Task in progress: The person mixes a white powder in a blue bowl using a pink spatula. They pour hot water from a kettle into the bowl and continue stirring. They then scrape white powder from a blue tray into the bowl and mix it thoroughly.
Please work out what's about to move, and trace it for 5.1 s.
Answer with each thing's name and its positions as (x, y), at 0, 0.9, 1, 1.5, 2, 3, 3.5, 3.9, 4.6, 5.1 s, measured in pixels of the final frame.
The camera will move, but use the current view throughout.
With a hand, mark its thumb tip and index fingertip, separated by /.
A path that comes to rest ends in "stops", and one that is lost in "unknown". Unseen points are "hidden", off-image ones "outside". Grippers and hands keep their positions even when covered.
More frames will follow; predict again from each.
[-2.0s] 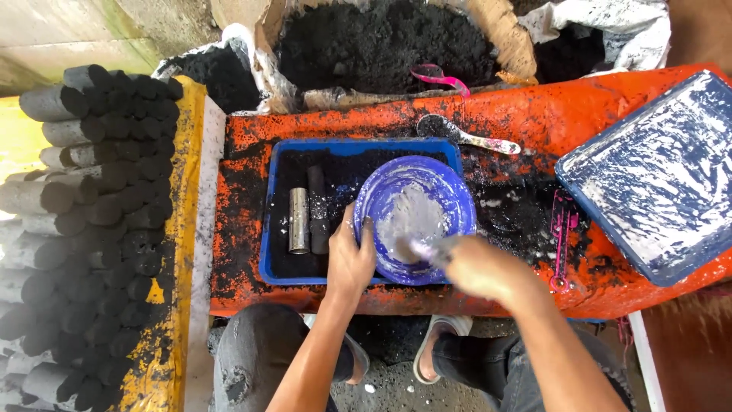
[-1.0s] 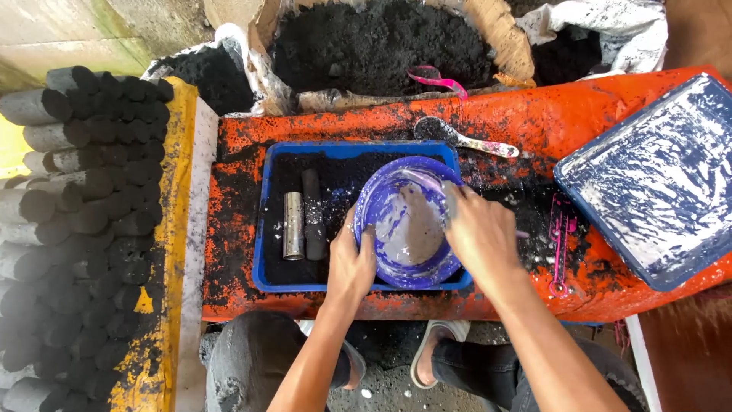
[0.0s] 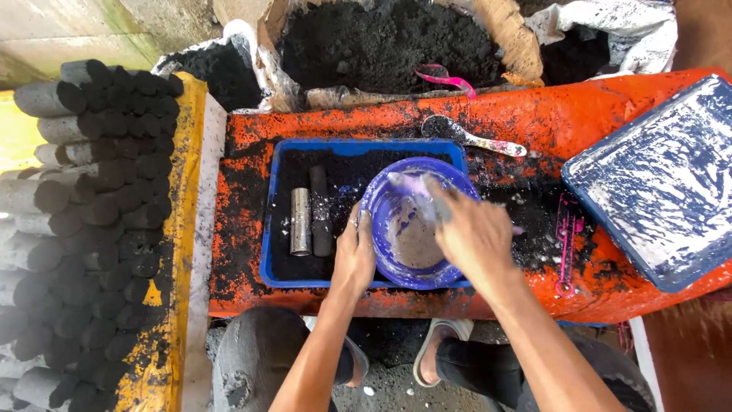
light pink spatula: (423, 192) (409, 247) (413, 256) (402, 249) (405, 251) (433, 253) (447, 218) (436, 249) (433, 215) (434, 204)
left hand: (366, 212)/(372, 196) (360, 211)/(369, 192) (354, 211)/(366, 192) (355, 212)/(367, 194) (357, 215)/(367, 197) (373, 232)/(364, 197) (372, 236)/(366, 193) stops
right hand: (443, 221)/(425, 193) (446, 259)/(420, 249) (451, 266)/(429, 257) (439, 260)/(421, 254) (439, 264)/(422, 252) (466, 262)/(436, 241) (473, 239)/(450, 215) (450, 280)/(453, 276) (460, 258)/(447, 228) (456, 244)/(441, 215)

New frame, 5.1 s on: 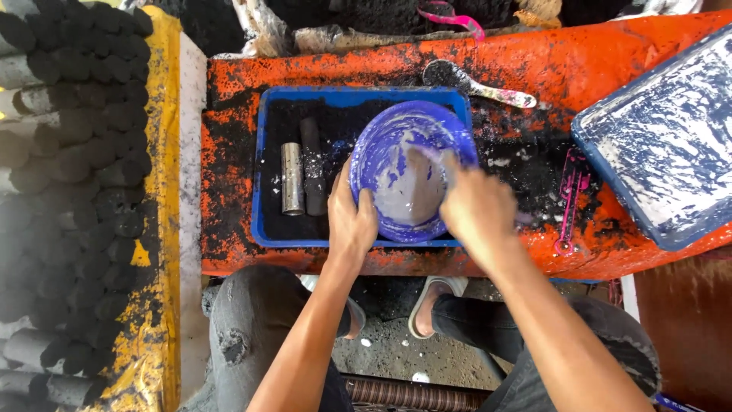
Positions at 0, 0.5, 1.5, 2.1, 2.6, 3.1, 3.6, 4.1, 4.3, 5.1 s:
light pink spatula: (435, 158) (450, 155) (439, 191) stops
blue tray coated with white powder: (670, 138) (670, 138) outside (729, 126) outside outside outside (720, 108) stops
left hand: (363, 193)/(355, 154) (368, 193)/(359, 155) (373, 179)/(369, 158) (371, 181)/(369, 160) (374, 183)/(358, 155) (374, 185)/(359, 155) (372, 184)/(358, 156) (372, 184)/(358, 157) (372, 185)/(360, 157) (371, 181)/(368, 162)
right hand: (457, 201)/(442, 170) (465, 195)/(464, 188) (648, 259)/(695, 185) (647, 244)/(653, 209) (579, 158)/(606, 112) (580, 162)/(637, 106) (580, 168)/(644, 108) (573, 152)/(600, 105) (566, 147)/(585, 116) (569, 155)/(596, 107)

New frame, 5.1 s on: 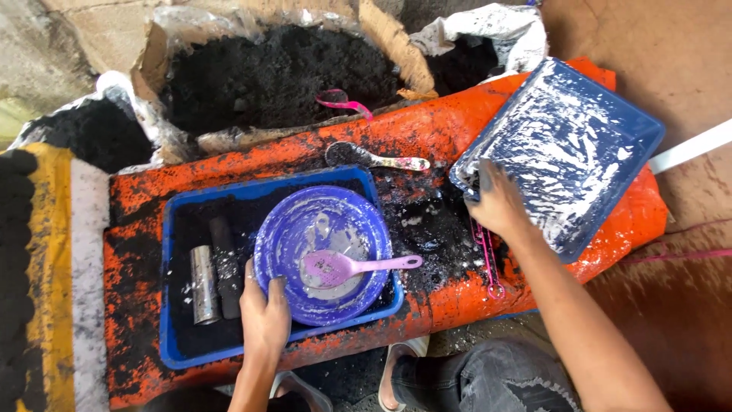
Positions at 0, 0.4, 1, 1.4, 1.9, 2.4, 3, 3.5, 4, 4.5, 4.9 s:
blue tray coated with white powder: (557, 156) (553, 153) (552, 155) (545, 161) stops
right hand: (467, 207)/(474, 163) (456, 208)/(468, 160) (608, 187)/(610, 168) (590, 192)/(599, 184) (566, 227)/(562, 222) (556, 242)/(541, 225) (544, 247)/(532, 227) (548, 252)/(529, 226) (551, 208)/(546, 177) (551, 228)/(535, 198) (524, 215)/(524, 181)

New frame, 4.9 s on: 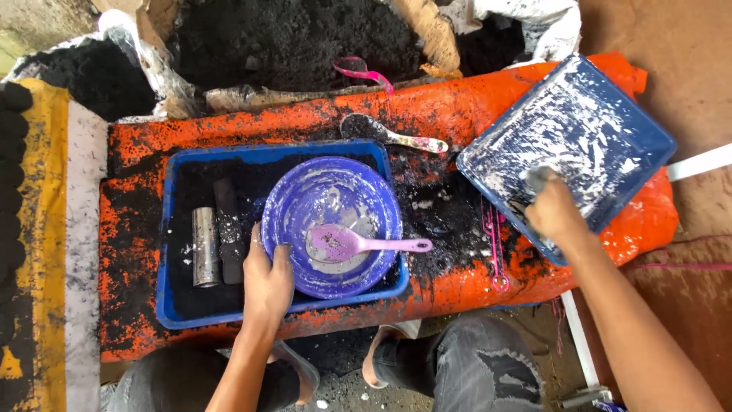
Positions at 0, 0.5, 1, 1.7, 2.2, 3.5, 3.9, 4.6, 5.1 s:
blue tray coated with white powder: (565, 156) (566, 159) (564, 160) (551, 156) (547, 168) (546, 174) (547, 177) (543, 175) (540, 175)
right hand: (539, 208)/(543, 173) (577, 174)/(581, 148) (538, 224)/(513, 199) (519, 148)/(516, 110) (486, 195)/(459, 173) (534, 277)/(528, 258) (532, 297)/(527, 260) (461, 229)/(466, 178) (476, 254)/(481, 226)

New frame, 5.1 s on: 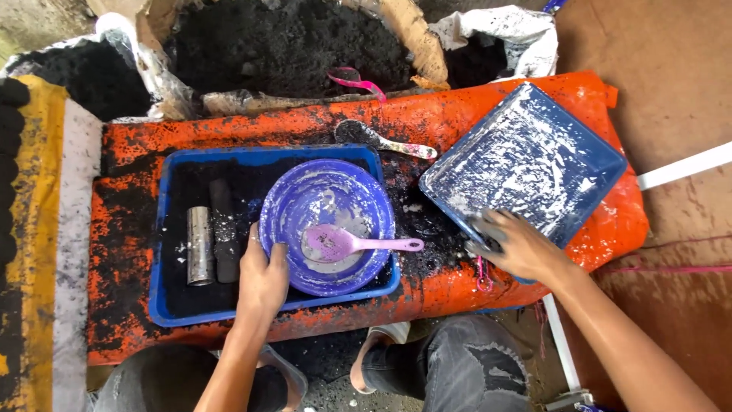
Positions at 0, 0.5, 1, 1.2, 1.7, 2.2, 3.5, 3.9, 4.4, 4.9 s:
right hand: (466, 253)/(470, 227) (605, 204)/(595, 179) (607, 205)/(581, 195) (589, 219)/(575, 205) (617, 219)/(588, 187) (599, 223)/(564, 192) (477, 288)/(487, 255) (490, 296)/(488, 268) (483, 289)/(482, 261) (473, 277)/(480, 267)

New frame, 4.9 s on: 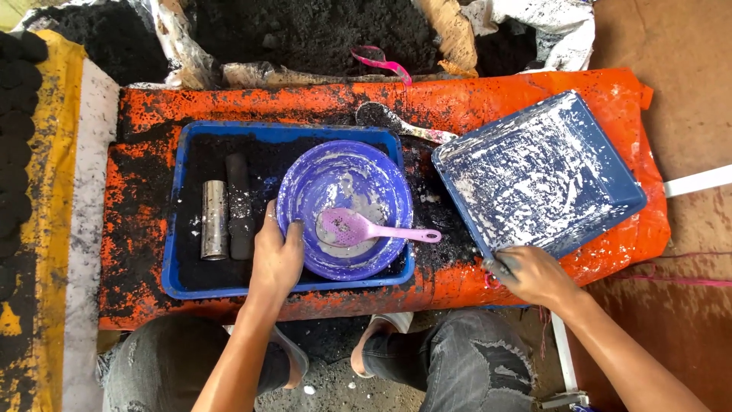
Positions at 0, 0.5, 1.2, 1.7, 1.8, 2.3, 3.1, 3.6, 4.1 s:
round blue bowl: (344, 209) (342, 210) (334, 212) (328, 214) (328, 214) (330, 215) (330, 215) (329, 220) (329, 213)
light pink spatula: (372, 230) (372, 230) (357, 229) (368, 206) (363, 226) (354, 246) (370, 217) (353, 237) (370, 225)
left hand: (300, 225)/(289, 196) (300, 223)/(288, 197) (287, 224)/(281, 198) (281, 229)/(276, 201) stops
right hand: (486, 272)/(492, 262) (439, 166)/(440, 190) (369, 240)/(369, 221) (397, 234)/(379, 215) (392, 259)/(374, 237) (369, 267)/(362, 247) (374, 267)/(377, 251) (365, 260)/(354, 252) (392, 227)/(389, 222)

